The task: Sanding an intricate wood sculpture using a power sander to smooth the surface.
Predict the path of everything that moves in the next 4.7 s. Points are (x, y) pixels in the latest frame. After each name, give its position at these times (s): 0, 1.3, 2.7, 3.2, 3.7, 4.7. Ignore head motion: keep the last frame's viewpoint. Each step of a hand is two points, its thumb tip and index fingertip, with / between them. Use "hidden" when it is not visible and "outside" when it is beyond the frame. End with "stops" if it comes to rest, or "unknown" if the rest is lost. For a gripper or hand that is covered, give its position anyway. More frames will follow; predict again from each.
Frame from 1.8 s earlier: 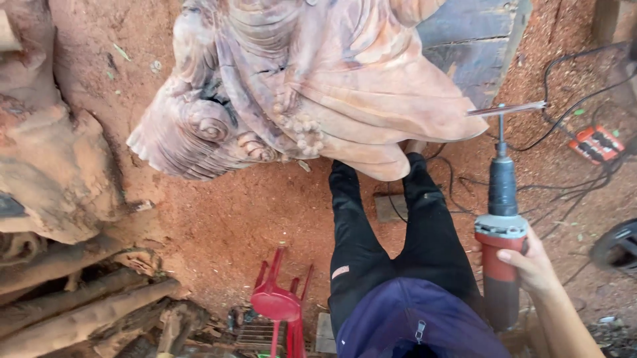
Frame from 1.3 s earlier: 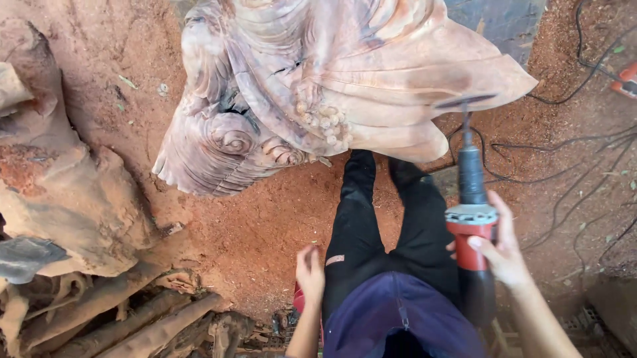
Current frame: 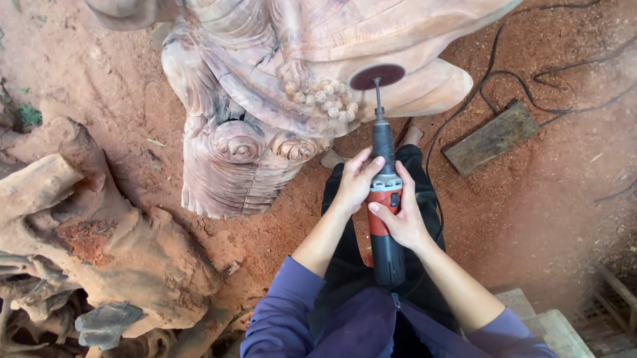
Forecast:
red and black power sander: (385, 193) (396, 194) (277, 245) (340, 267) (271, 198) (288, 165)
left hand: (383, 160)/(384, 145) (388, 160)/(389, 146) (231, 226)/(249, 204) (305, 254)/(298, 229) (222, 187)/(243, 173) (241, 175)/(248, 152)
right hand: (373, 204)/(401, 161) (385, 206)/(410, 157) (402, 283)/(374, 266) (400, 307)/(376, 253) (347, 229)/(291, 189) (369, 162)/(300, 140)

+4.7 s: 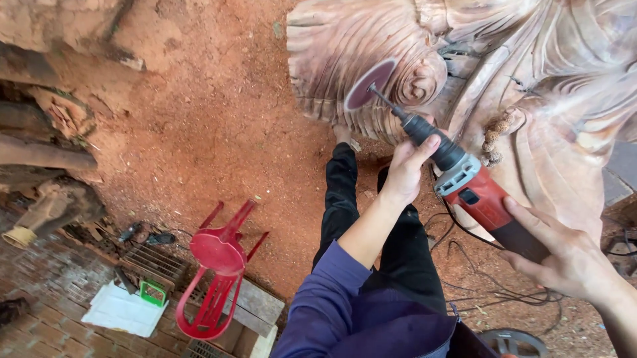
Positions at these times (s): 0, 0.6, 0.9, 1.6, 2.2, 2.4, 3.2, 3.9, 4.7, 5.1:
red and black power sander: (464, 185) (457, 186) (456, 188) (486, 176) (493, 192) (494, 196) (429, 201) (434, 123) (487, 124) (449, 113)
left hand: (435, 139)/(437, 121) (423, 143)/(429, 123) (422, 147)/(425, 126) (478, 118)/(476, 120) (468, 142)/(471, 128) (467, 148)/(468, 132) (445, 143)/(438, 139) (480, 62)/(473, 71) (544, 62)/(517, 69) (503, 54)/(483, 63)
right hand: (509, 262)/(510, 199) (505, 260)/(502, 198) (504, 263)/(499, 203) (502, 258)/(526, 198) (532, 274)/(538, 212) (538, 276)/(538, 213) (416, 281)/(451, 228) (394, 205)/(446, 161) (436, 204)/(488, 158) (395, 194)/(452, 153)

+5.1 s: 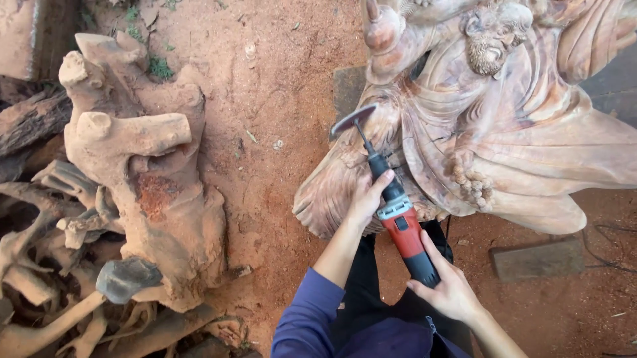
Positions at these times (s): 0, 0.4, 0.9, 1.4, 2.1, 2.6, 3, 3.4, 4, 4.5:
red and black power sander: (397, 216) (379, 217) (378, 192) (379, 168) (379, 227) (380, 246) (388, 240) (406, 246) (428, 267) (442, 274)
left hand: (391, 173)/(392, 175) (373, 177)/(378, 181) (362, 148)/(377, 142) (355, 127)/(376, 134) (364, 183)/(373, 187) (353, 204)/(366, 203) (352, 210)/(364, 204) (367, 224)/(372, 214) (389, 248)/(390, 233) (402, 256)/(405, 240)
right hand: (410, 285)/(424, 231) (388, 287)/(408, 235) (395, 269)/(409, 212) (403, 247)/(417, 186) (393, 298)/(412, 239) (419, 325)/(412, 254) (452, 308)/(422, 239) (480, 299)/(433, 242) (497, 313)/(451, 263) (511, 325)/(462, 273)

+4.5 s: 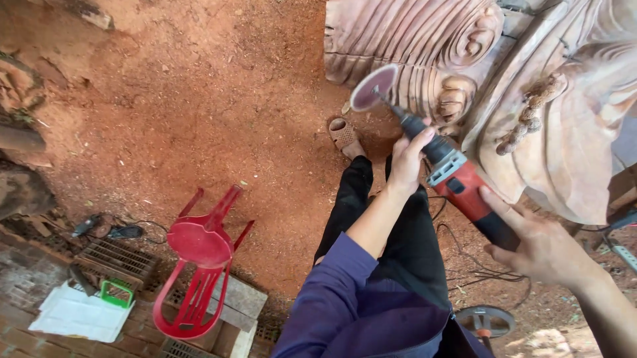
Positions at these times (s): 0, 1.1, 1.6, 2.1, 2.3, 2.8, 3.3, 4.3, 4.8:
red and black power sander: (454, 176) (485, 191) (487, 196) (486, 209) (489, 212) (505, 210) (486, 222) (438, 217) (430, 220)
left hand: (430, 131)/(431, 120) (453, 159)/(459, 151) (456, 163)/(464, 154) (458, 171)/(464, 161) (462, 173)/(468, 164) (477, 167)/(480, 152) (481, 175)/(476, 160) (470, 179)/(447, 165) (450, 181)/(442, 164)
right hand: (490, 253)/(483, 186) (533, 253)/(515, 197) (533, 259)/(517, 202) (523, 276)/(515, 218) (526, 284)/(520, 222) (545, 286)/(540, 223) (495, 295)/(511, 241) (408, 272)/(446, 233) (410, 274)/(438, 235)

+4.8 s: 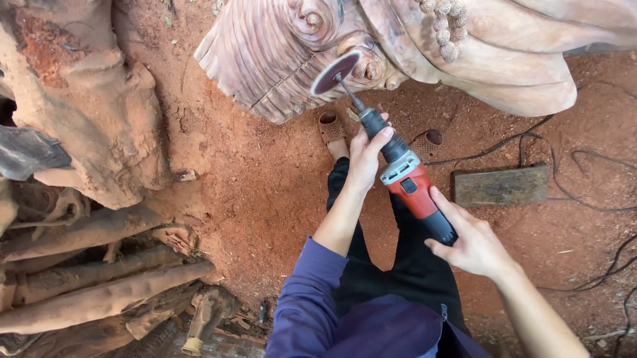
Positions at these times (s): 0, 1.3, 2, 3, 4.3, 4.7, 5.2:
red and black power sander: (406, 178) (323, 164) (308, 157) (325, 183) (424, 189) (445, 176) (470, 153)
left hand: (389, 129)/(386, 116) (353, 125)/(344, 115) (342, 127)/(331, 111) (346, 143)/(336, 130) (410, 146)/(412, 134) (419, 131)/(421, 120) (428, 117)/(432, 107)
right hand: (426, 245)/(429, 187) (293, 216)/(336, 183) (277, 203)/(319, 173) (310, 236)/(338, 198) (450, 252)/(449, 205) (489, 247)/(475, 190) (546, 213)/(506, 159)

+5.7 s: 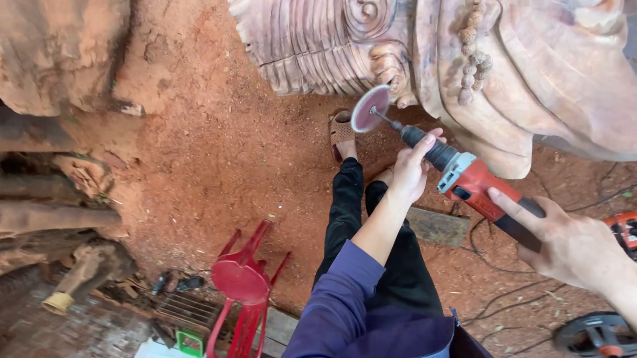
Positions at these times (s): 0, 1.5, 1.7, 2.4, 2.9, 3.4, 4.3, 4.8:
red and black power sander: (464, 178) (445, 134) (441, 149) (456, 126) (458, 163) (438, 176) (437, 162) (462, 88)
left hand: (431, 137)/(441, 130) (397, 102)/(412, 103) (395, 111)/(412, 114) (402, 87)/(423, 83) (416, 115)/(428, 119) (418, 123)/(421, 115) (400, 115)/(405, 116) (395, 52)/(411, 52)
right hand: (521, 253)/(497, 191) (560, 203)/(484, 133) (554, 214)/(483, 142) (564, 196)/(504, 125) (536, 250)/(506, 178) (471, 259)/(471, 191) (493, 231)/(471, 175) (572, 144)/(508, 80)

